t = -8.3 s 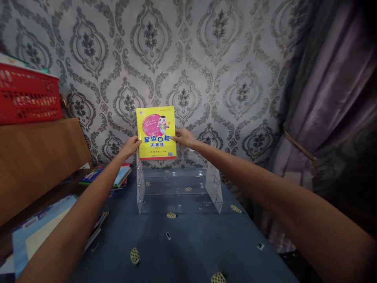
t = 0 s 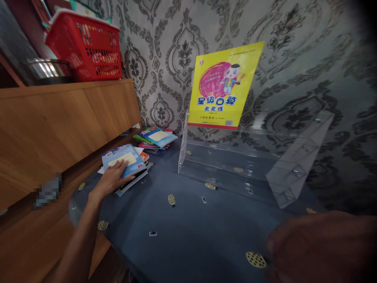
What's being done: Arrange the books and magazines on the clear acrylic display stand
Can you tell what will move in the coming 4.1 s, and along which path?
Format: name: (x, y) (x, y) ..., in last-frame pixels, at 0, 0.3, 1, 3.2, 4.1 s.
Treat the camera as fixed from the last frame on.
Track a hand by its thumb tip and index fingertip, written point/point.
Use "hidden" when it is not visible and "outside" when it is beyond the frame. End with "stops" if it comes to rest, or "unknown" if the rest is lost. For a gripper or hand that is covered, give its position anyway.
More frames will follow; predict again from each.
light blue fairy tale book with waves: (124, 162) (121, 163) (127, 174) (112, 140) (129, 154)
left hand: (132, 176)/(128, 162) (135, 177)/(133, 168) (138, 190)/(139, 179) (104, 132)/(101, 139) (123, 160)/(120, 158)

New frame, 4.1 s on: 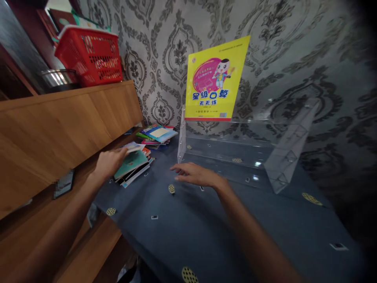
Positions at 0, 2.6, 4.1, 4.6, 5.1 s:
light blue fairy tale book with waves: (131, 148) (123, 154) stops
dark blue carp storybook: (160, 134) (156, 114) hidden (144, 124) (168, 160)
left hand: (127, 153)/(124, 153) (150, 114)/(148, 121) unknown
right hand: (175, 178)/(169, 171) (185, 175)/(179, 166) (183, 175)/(178, 167) (183, 158)/(180, 149) (175, 150)/(173, 147)

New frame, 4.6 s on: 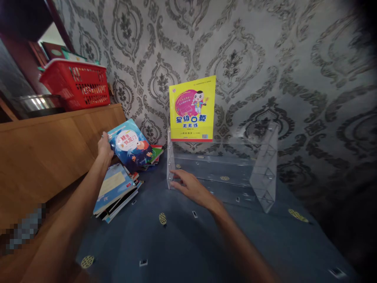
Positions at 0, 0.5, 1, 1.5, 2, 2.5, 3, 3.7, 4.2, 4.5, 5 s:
light blue fairy tale book with waves: (113, 186) (113, 186) (113, 186) (113, 186) (113, 186) (108, 183) (105, 196) (151, 260) (135, 217) (153, 244) (158, 253)
dark blue carp storybook: (130, 145) (155, 186) (180, 243) (177, 241) (137, 124) (144, 153) stops
left hand: (104, 131)/(110, 133) (135, 153)/(141, 157) (168, 191)/(166, 194) (165, 196)/(165, 195) (131, 130)/(134, 125) (135, 176)/(134, 164) (101, 214)/(114, 197) outside/(169, 276) (127, 200)/(119, 202) (154, 195)/(153, 197) (155, 224)/(157, 211)
right hand: (171, 182)/(167, 172) (161, 176)/(159, 172) (191, 210)/(189, 212) (187, 209)/(186, 210) (181, 214)/(181, 218) (179, 220)/(178, 222) (176, 226)/(177, 228) (169, 222)/(164, 216) (177, 233)/(177, 232) (181, 266)/(189, 279) (164, 257)/(158, 241)

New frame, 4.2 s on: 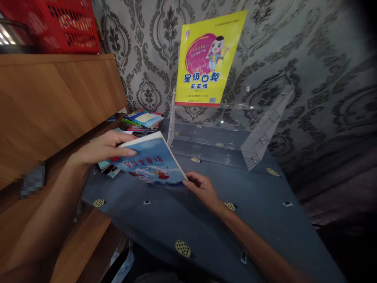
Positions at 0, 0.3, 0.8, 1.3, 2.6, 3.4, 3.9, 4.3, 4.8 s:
light blue fairy tale book with waves: (151, 162) (162, 186) (162, 196) (166, 196) (162, 193) stops
book with teal back and white illustrated cover: (105, 163) (105, 163) (105, 163) (105, 163) (105, 163) (98, 134) (84, 123) (100, 133) (118, 143)
left hand: (138, 151)/(129, 154) (158, 154)/(156, 156) (157, 178)/(159, 168) (156, 176)/(156, 168) (165, 202)/(171, 195) (88, 141)/(86, 144) (64, 115)/(67, 122) unknown
right hand: (182, 180)/(179, 180) (184, 200)/(187, 209) (167, 197)/(161, 188) (173, 169)/(172, 160) (173, 208)/(170, 187) (172, 216)/(168, 194) stops

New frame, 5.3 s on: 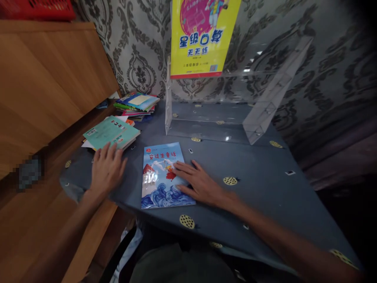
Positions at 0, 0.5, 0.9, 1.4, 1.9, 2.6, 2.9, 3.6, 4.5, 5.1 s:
light blue fairy tale book with waves: (166, 174) (165, 175) (165, 175) (165, 176) (164, 175) (166, 173) (166, 172) (164, 172) (162, 182) (170, 185)
left hand: (126, 158)/(125, 153) (152, 160)/(151, 152) (153, 160)/(152, 152) (163, 160)/(166, 155) (169, 149)/(171, 143) (173, 170)/(174, 160) (179, 207)/(187, 192) (166, 203)/(187, 203) (142, 181)/(146, 172) (150, 172)/(157, 163)
right hand: (176, 186)/(169, 170) (173, 152)/(169, 144) (171, 166)/(172, 152) (177, 198)/(176, 170) (180, 197)/(177, 171) (194, 209)/(178, 179) (196, 188)/(187, 187) (174, 157)/(172, 147) (184, 158)/(182, 155) (174, 168)/(170, 156)

